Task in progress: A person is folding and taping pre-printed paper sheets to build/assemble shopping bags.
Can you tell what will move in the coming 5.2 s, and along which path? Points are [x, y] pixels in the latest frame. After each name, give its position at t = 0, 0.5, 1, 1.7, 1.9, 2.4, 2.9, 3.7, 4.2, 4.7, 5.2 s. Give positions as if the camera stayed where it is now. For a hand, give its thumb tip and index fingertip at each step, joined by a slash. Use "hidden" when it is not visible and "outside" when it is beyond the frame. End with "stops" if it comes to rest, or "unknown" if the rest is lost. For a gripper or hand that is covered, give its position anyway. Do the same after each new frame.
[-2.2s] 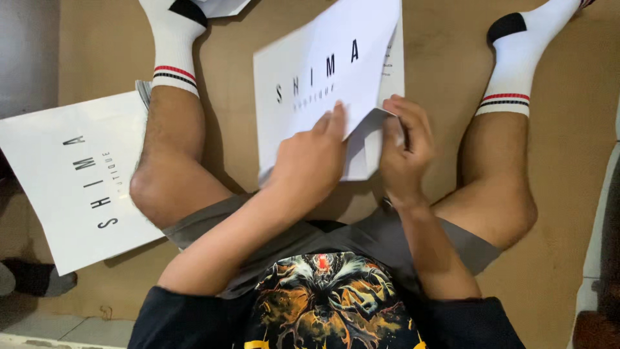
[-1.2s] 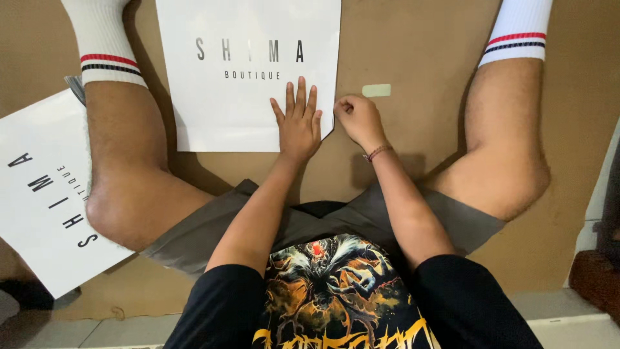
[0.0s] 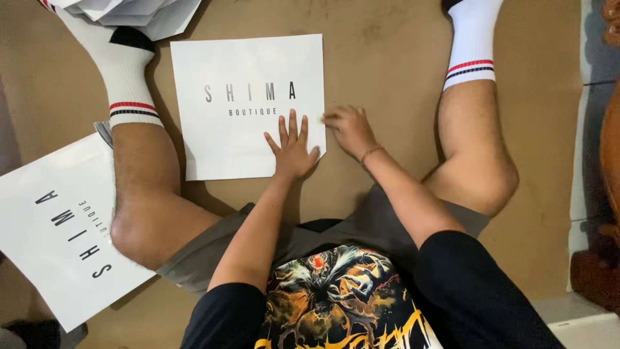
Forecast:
white SHIMA paper bag: [249, 105] [251, 103] [276, 98] [257, 102] [256, 105] [256, 104] [257, 104] [254, 109] [259, 93] [276, 95] [244, 100]
small pale green creasing tool: [324, 118] [320, 175] [346, 167] hidden hidden hidden [329, 167] [364, 126] stops
left hand: [321, 146]/[305, 117] [276, 176]/[274, 126] [302, 154]/[303, 146] [318, 173]/[291, 128] [318, 175]/[290, 130] [314, 153]/[287, 125] [313, 154]/[287, 126] [291, 140]/[274, 123] [335, 170]/[291, 113] [285, 157]/[284, 138] [244, 180]/[220, 172]
right hand: [330, 125]/[325, 122] [324, 177]/[315, 178] [292, 146]/[316, 129] [321, 162]/[321, 154] [317, 158]/[323, 151] [315, 155]/[321, 148] [328, 170]/[331, 164] [323, 162]/[324, 155] [344, 149]/[338, 111] [319, 136]/[336, 140] [310, 162]/[301, 141]

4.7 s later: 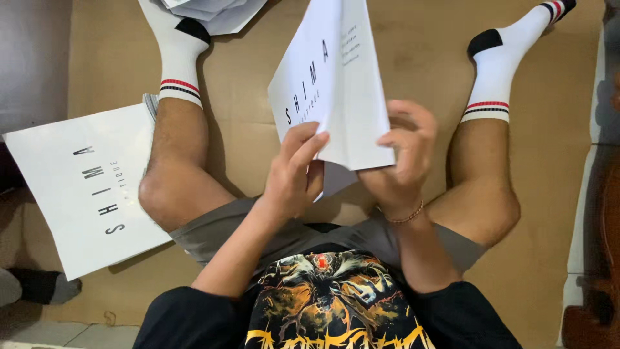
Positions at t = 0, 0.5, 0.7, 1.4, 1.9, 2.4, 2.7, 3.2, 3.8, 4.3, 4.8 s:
white SHIMA paper bag: [325, 92] [298, 90] [294, 101] [333, 96] [288, 106] [291, 105] [291, 105] [290, 101] [291, 97] [290, 98] [318, 88]
small pale green creasing tool: [383, 146] [383, 146] [383, 146] [383, 146] [383, 146] [383, 146] [383, 146] [380, 145] [354, 116] [324, 177] [355, 164]
left hand: [317, 150]/[325, 129] [281, 160]/[263, 148] [286, 165]/[277, 127] [339, 150]/[322, 95] [297, 136]/[264, 124] [342, 151]/[343, 131] [342, 152]/[342, 133] [351, 166]/[340, 129] [350, 156]/[341, 119] [329, 143]/[333, 120] [262, 150]/[266, 120]
right hand: [353, 134]/[370, 139] [342, 155]/[339, 134] [349, 149]/[345, 139] [370, 132]/[356, 128] [344, 151]/[342, 149] [357, 160]/[351, 151] [356, 155]/[352, 154] [379, 150]/[382, 141] [356, 121]/[353, 120] [334, 183]/[329, 185] [380, 140]/[369, 120]

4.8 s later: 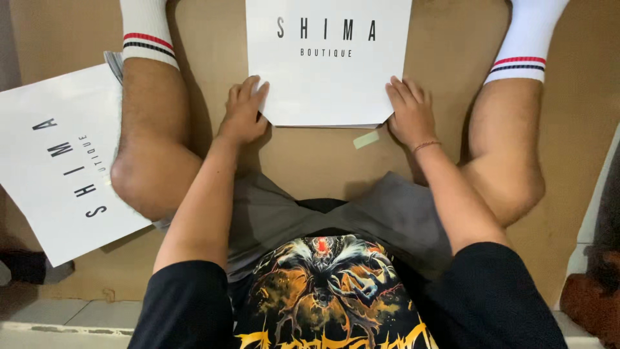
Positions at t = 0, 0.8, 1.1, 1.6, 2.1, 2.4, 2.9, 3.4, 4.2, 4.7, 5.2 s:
white SHIMA paper bag: [326, 45] [337, 45] [320, 58] [315, 61] [319, 65] [328, 63] [333, 80] [328, 69] [333, 63] [331, 44] [339, 34]
small pale green creasing tool: [366, 140] [366, 140] [366, 140] [384, 142] [403, 27] [313, 147] [443, 88] [446, 98] stops
left hand: [262, 120]/[266, 86] [307, 73]/[281, 45] [305, 78]/[286, 66] [299, 79]/[287, 81] [302, 95]/[294, 103] [306, 92]/[296, 96] [321, 126]/[309, 73] [262, 96]/[262, 91] [274, 148]/[268, 123] [285, 109]/[275, 88] [310, 105]/[281, 74]
right hand: [397, 109]/[386, 86] [369, 81]/[404, 65] [363, 81]/[390, 51] [376, 150]/[374, 147] [400, 49]/[397, 42] [326, 149]/[321, 148] [443, 97]/[443, 87] [397, 95]/[396, 81] [382, 130]/[399, 123] [369, 107]/[373, 105] [357, 112]/[378, 83]

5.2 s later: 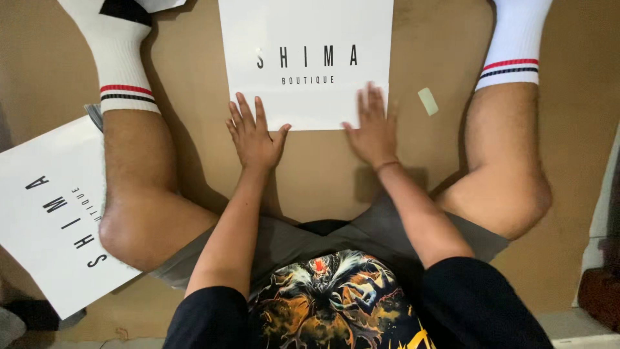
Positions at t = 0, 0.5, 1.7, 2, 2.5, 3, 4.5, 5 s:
white SHIMA paper bag: [307, 56] [299, 75] outside stops
white SHIMA paper bag: [54, 215] [54, 215] [88, 202] [86, 205] outside [317, 93] [286, 133] [280, 136]
left hand: [291, 125]/[257, 98] [245, 112]/[207, 99] [48, 236]/outside [38, 249]/[5, 261] outside [225, 146]/[226, 134] [320, 113]/[314, 87] [333, 99]/[340, 74]
right hand: [338, 125]/[354, 94] [368, 134]/[371, 103] [317, 139]/[326, 141] [320, 141]/[329, 140] [322, 144]/[327, 141] [389, 85]/[381, 66] [349, 111]/[358, 93] [356, 79]/[362, 72]

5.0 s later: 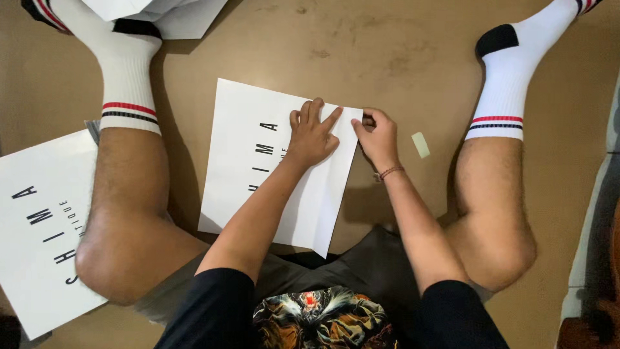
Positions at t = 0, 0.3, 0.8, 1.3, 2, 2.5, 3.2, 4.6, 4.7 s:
white SHIMA paper bag: [276, 167] [277, 164] [279, 166] [271, 159] [263, 147] [263, 144] [304, 138] [310, 189] [321, 188]
small pale green creasing tool: [420, 144] [420, 144] [420, 144] [416, 142] [357, 152] hidden hidden hidden hidden
left hand: [331, 135]/[340, 112] [327, 128]/[340, 111] [339, 131]/[344, 117] [336, 129]/[344, 112] [340, 139]/[341, 108] [336, 136]/[337, 127] [363, 267]/[366, 217] [306, 266]/[312, 259] [329, 260]/[334, 245]
right hand: [355, 119]/[361, 113] [356, 136]/[344, 125] [356, 139]/[342, 127] [414, 143]/[424, 128] [361, 152]/[359, 151] [338, 145]/[356, 138] [353, 227]/[384, 191] [343, 258]/[332, 247] [348, 250]/[329, 228]

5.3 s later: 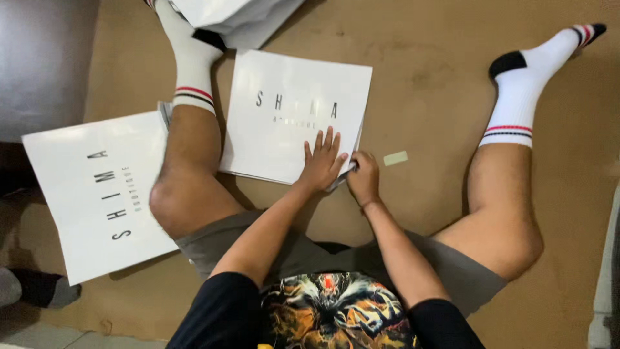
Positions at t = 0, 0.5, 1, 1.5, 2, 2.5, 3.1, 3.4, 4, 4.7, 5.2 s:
white SHIMA paper bag: [295, 118] [295, 122] [294, 121] [296, 122] [292, 125] [308, 100] [308, 122] [309, 119] [308, 118] [303, 117] [301, 116]
small pale green creasing tool: [395, 158] [395, 158] [395, 158] [360, 140] [321, 203] [366, 182] [366, 182] [366, 182] [366, 182] [358, 173] [398, 157]
left hand: [347, 157]/[339, 139] [347, 166]/[346, 147] [345, 164]/[344, 147] [357, 176]/[345, 145] [338, 164]/[334, 147] [284, 171]/[279, 160] [342, 191]/[328, 150] [344, 194]/[330, 144] [346, 181]/[330, 140] [349, 177]/[328, 137] [329, 170]/[321, 139]
right hand: [348, 163]/[350, 161] [359, 178]/[359, 170] [358, 175]/[360, 164] [367, 143]/[363, 139] [335, 209]/[328, 204] [343, 185]/[340, 182] [365, 187]/[354, 179] [351, 188]/[352, 181] [354, 182]/[360, 177] [372, 174]/[367, 177] [359, 178]/[352, 159]

